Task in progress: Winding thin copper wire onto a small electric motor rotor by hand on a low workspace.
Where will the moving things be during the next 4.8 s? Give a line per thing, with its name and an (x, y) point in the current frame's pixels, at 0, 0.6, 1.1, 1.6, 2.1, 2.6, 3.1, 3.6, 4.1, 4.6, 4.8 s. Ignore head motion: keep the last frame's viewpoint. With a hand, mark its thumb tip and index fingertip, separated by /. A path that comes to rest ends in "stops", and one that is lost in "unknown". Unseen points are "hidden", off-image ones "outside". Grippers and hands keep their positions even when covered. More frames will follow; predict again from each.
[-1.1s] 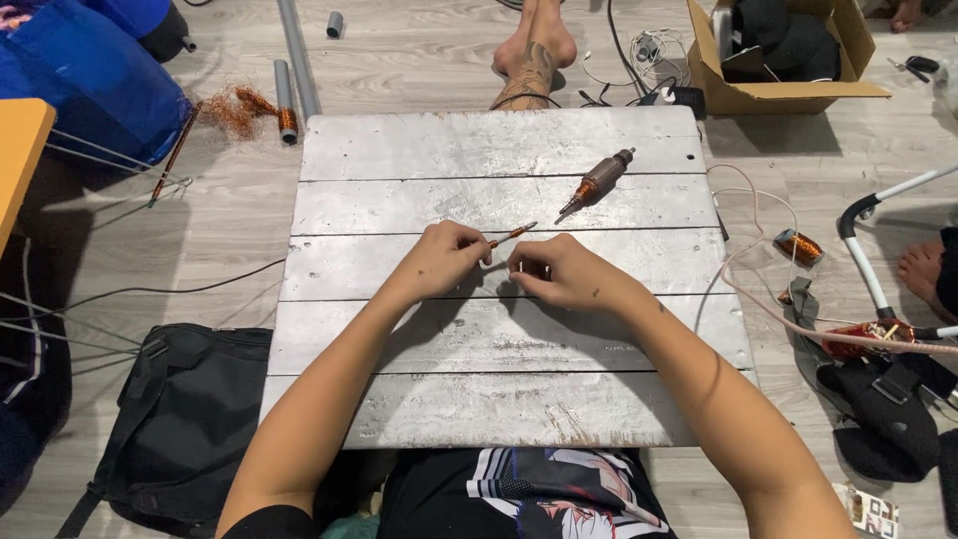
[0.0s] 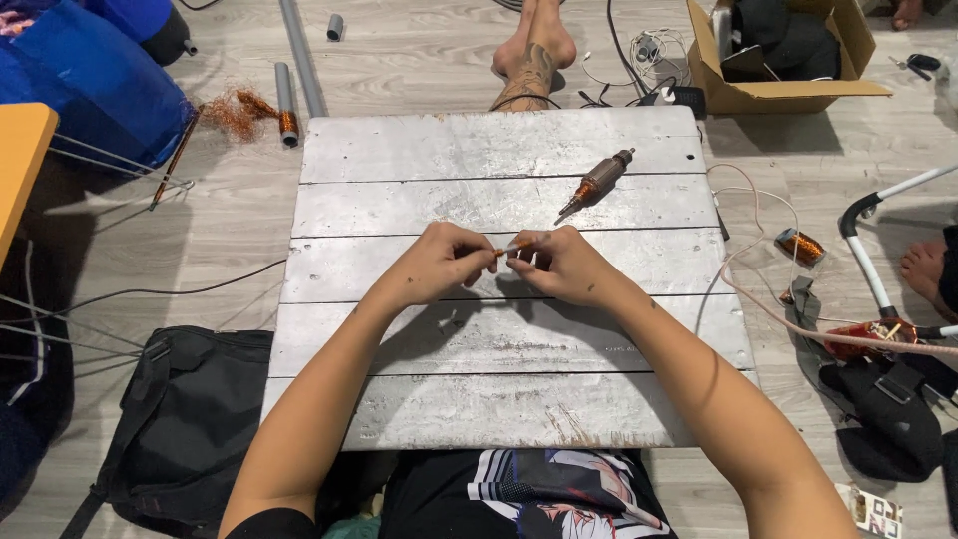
thin rotor shaft wound with copper wire: (510, 249) (502, 243) (520, 289) (508, 236) (522, 269) (508, 248) (528, 296) (510, 229) (533, 298) (497, 228) (496, 225)
left hand: (489, 256)/(493, 276) (480, 257)/(486, 273) (490, 289)/(499, 310) (482, 253)/(488, 269) (493, 276)/(498, 298) (486, 259)/(490, 277) (500, 296)/(500, 315) (490, 247)/(487, 267) (506, 299)/(502, 317) (475, 240)/(475, 258) (477, 240)/(479, 256)

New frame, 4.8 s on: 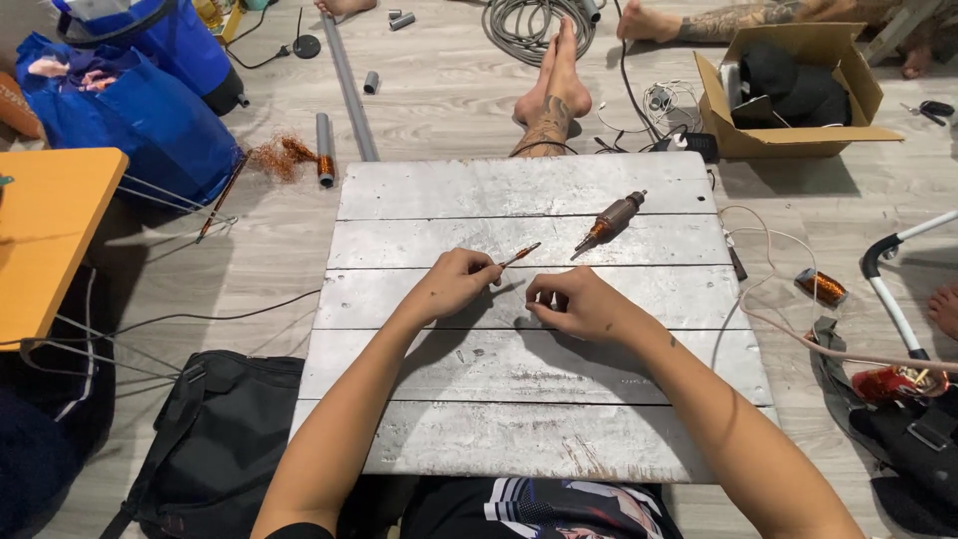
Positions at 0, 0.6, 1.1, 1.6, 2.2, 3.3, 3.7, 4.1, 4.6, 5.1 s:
thin rotor shaft wound with copper wire: (515, 258) (546, 326) (528, 281) (541, 269) (523, 253) (524, 257) (542, 292) (543, 322) (532, 262) (540, 342)
left hand: (496, 271)/(498, 286) (521, 328)/(525, 344) (508, 294)/(508, 305) (521, 283)/(521, 302) (505, 271)/(506, 288) (503, 275)/(507, 292) (513, 303)/(521, 319) (525, 325)/(520, 346) (511, 277)/(511, 297) (516, 341)/(519, 355)
right hand: (537, 307)/(532, 304) (540, 303)/(528, 300) (536, 303)/(529, 299) (535, 287)/(548, 295) (537, 298)/(537, 294) (528, 302)/(528, 297) (537, 287)/(535, 283) (537, 295)/(533, 292) (539, 296)/(537, 295) (539, 303)/(539, 304)

